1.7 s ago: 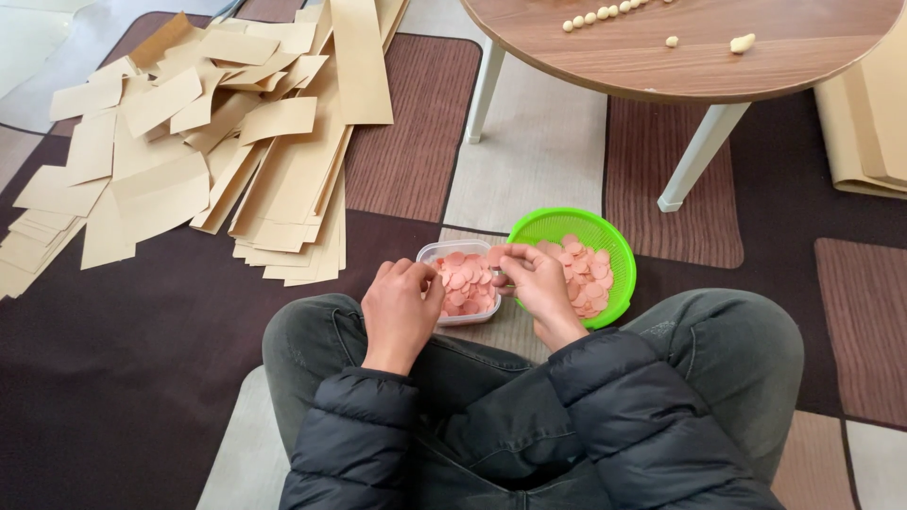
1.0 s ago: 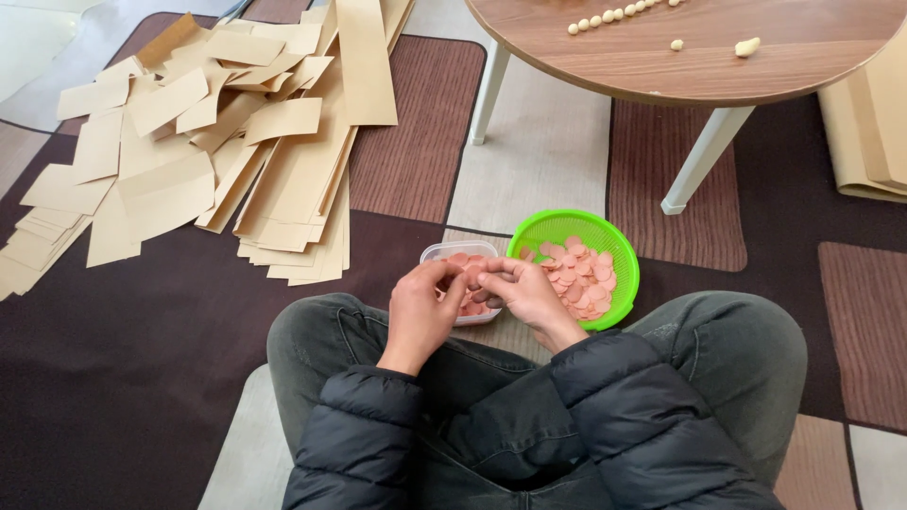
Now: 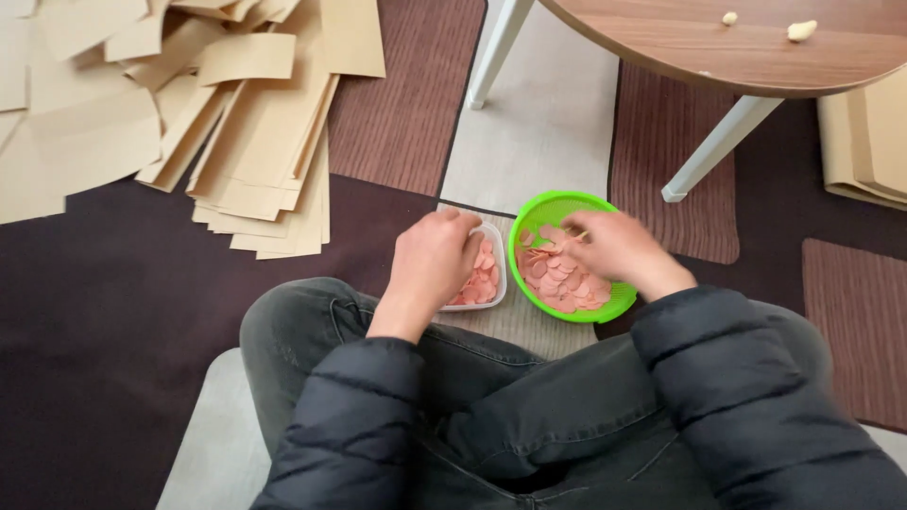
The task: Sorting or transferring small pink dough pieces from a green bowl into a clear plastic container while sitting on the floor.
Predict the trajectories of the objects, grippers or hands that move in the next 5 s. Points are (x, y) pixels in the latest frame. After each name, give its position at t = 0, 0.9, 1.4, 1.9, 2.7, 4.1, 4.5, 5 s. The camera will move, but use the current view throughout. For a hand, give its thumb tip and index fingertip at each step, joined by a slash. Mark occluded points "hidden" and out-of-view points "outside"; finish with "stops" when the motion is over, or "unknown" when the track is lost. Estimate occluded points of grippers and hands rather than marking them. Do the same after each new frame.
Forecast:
handful of pink dough discs: (570, 244) (561, 224) (545, 267) (542, 270) (523, 272) (518, 276) (521, 288) (512, 293)
left hand: (477, 237)/(477, 227) (488, 259)/(486, 247) (498, 266)/(494, 252) (513, 273)/(518, 259) (526, 284)/(523, 281) (474, 248)/(484, 241) (514, 283)/(520, 264) (514, 277)/(511, 275)
right hand: (573, 249)/(564, 227) (563, 215)/(565, 209) (552, 233)/(548, 257) (550, 244)/(529, 239) (535, 244)/(507, 246) (542, 240)/(501, 250) (532, 232)/(519, 283) (513, 246)/(519, 285)

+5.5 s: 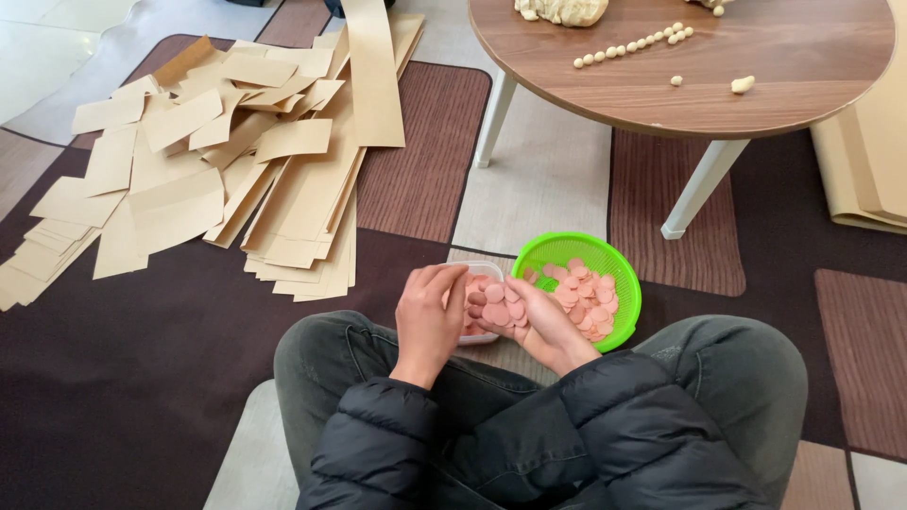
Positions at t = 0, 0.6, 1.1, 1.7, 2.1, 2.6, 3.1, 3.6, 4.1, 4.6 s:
left hand: (463, 280)/(468, 272) (468, 275)/(471, 271) (482, 292)/(486, 271) (451, 273)/(458, 262) (493, 300)/(494, 286) (494, 300)/(486, 300) (473, 282)/(472, 282) (475, 295)/(480, 274) (473, 284)/(473, 279) (442, 274)/(443, 265)
right hand: (504, 270)/(484, 289) (518, 266)/(489, 280) (516, 264)/(484, 303) (519, 268)/(497, 276) (510, 285)/(498, 272) (500, 286)/(490, 264) (498, 281)/(493, 285) (484, 298)/(479, 289) (499, 290)/(492, 286) (504, 285)/(499, 280)

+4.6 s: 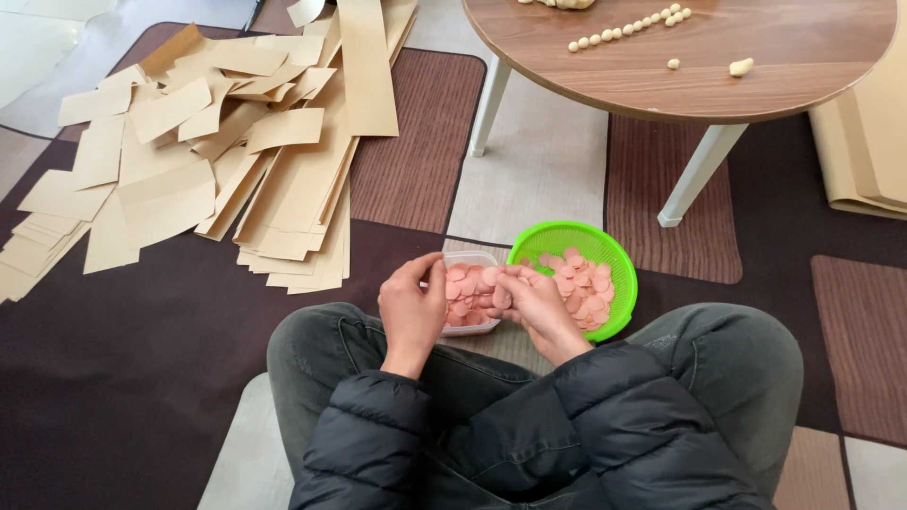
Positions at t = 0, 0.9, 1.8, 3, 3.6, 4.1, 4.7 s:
handful of pink dough discs: (497, 289) (503, 283) (501, 284) (508, 278) (491, 279) (504, 273) (478, 283)
left hand: (439, 267)/(439, 257) (433, 269)/(434, 264) (445, 259)/(450, 252) (456, 265)/(460, 258) (485, 293)/(480, 287) (450, 285)/(454, 283) (468, 295)/(463, 287)
right hand: (502, 277)/(497, 272) (496, 285)/(494, 264) (494, 286)/(492, 266) (519, 264)/(509, 272) (496, 270)/(490, 269) (512, 264)/(506, 264) (487, 284)/(480, 281)

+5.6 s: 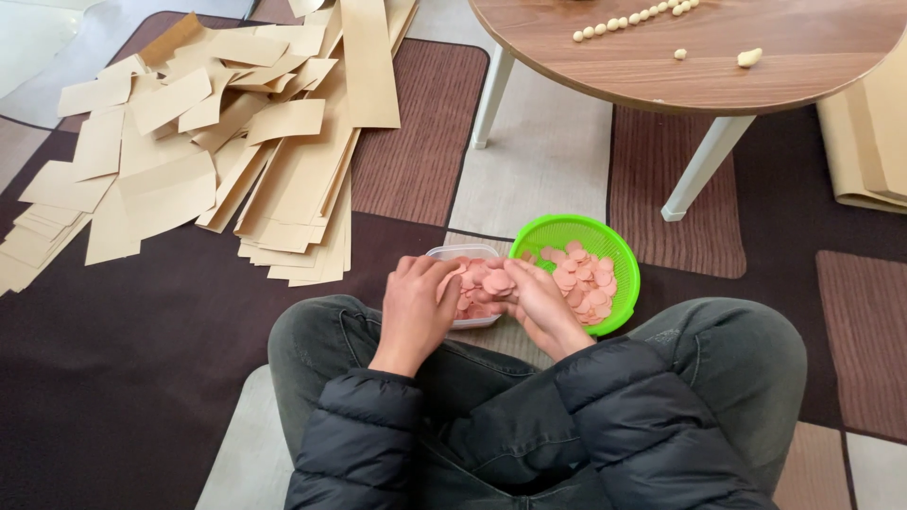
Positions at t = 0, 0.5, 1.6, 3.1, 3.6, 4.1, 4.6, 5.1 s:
handful of pink dough discs: (497, 282) (489, 291) (494, 282) (485, 279) (493, 281) (482, 282) stops
left hand: (458, 281)/(462, 268) (480, 294)/(480, 283) (441, 292)/(437, 287) (469, 281)/(470, 270) (453, 270)/(452, 271) (457, 281)/(459, 273) (452, 271)/(454, 269) (458, 281)/(460, 270)
right hand: (507, 260)/(490, 261) (486, 274)/(473, 268) (499, 270)/(489, 259) (490, 272)/(486, 269) (504, 262)/(496, 269) (487, 282)/(482, 272) stops

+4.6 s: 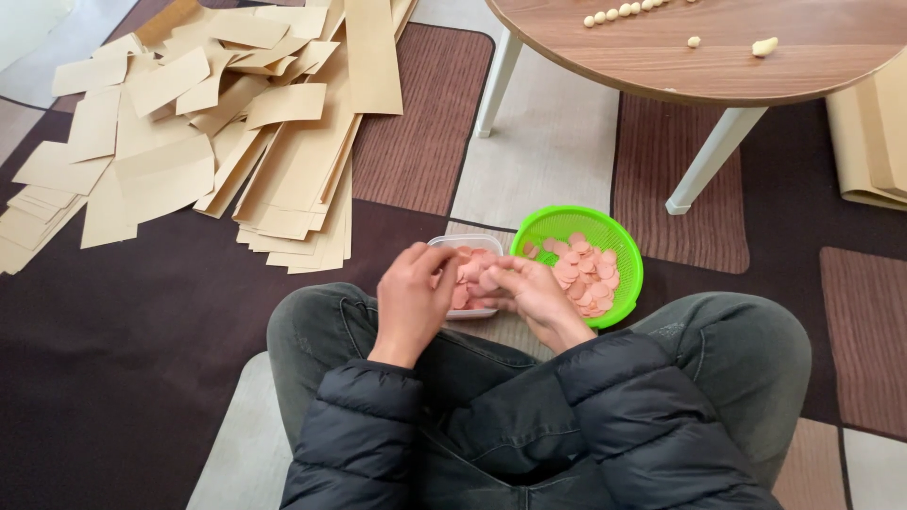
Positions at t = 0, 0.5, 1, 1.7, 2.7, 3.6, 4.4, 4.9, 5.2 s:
handful of pink dough discs: hidden hidden hidden hidden hidden hidden (564, 265) (573, 252) (560, 235)
left hand: (455, 262)/(457, 260) (460, 272)/(463, 261) (475, 276)/(473, 275) (444, 265)/(446, 264) (495, 289)/(486, 283) (438, 235)/(443, 228) (472, 244)/(467, 236) (472, 253)/(470, 243) (477, 248)/(476, 232)
right hand: (491, 270)/(486, 264) (493, 271)/(488, 256) (485, 267)/(476, 274) (496, 263)/(493, 255) (530, 232)/(497, 228) (597, 213)/(600, 213) (553, 289)/(567, 244) (573, 259)/(578, 251) (556, 233)/(549, 225)

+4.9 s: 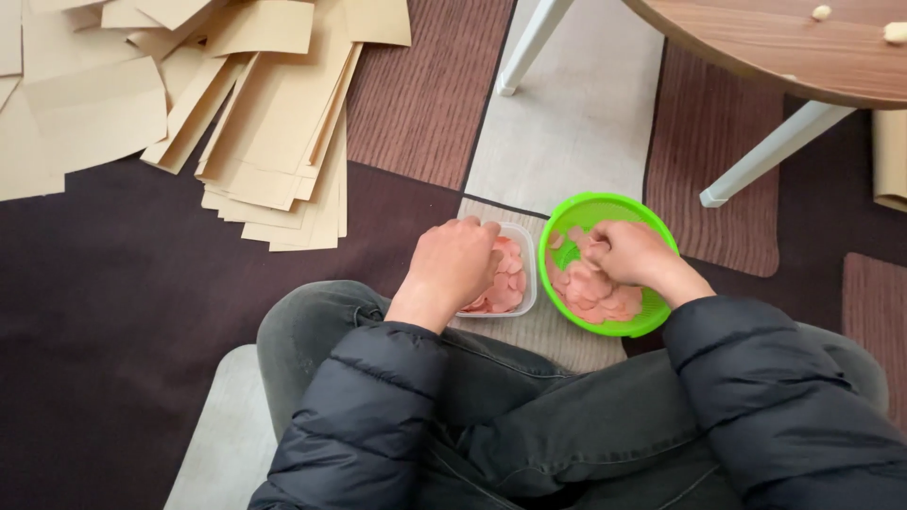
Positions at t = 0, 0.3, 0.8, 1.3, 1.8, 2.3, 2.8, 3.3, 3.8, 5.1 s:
handful of pink dough discs: (590, 251) (584, 235) (561, 245) (561, 271) (562, 284) (566, 281) (544, 281) (563, 282) (550, 276) (555, 271)
left hand: (492, 253)/(488, 239) (500, 249)/(498, 228) (521, 241)/(525, 224) (544, 268)/(546, 248) (532, 276)/(531, 268) (502, 269)/(504, 246) (549, 309)/(547, 296) (511, 256)/(519, 249) (499, 256)/(513, 237) (515, 257)/(515, 255)
right hand: (591, 259)/(594, 249) (582, 233)/(572, 222) (568, 207)/(543, 216) (570, 248)/(542, 234) (561, 257)/(531, 236) (570, 249)/(547, 242) (545, 260)/(520, 241) (560, 251)/(551, 251) (542, 262)/(535, 255) (556, 250)/(549, 253)

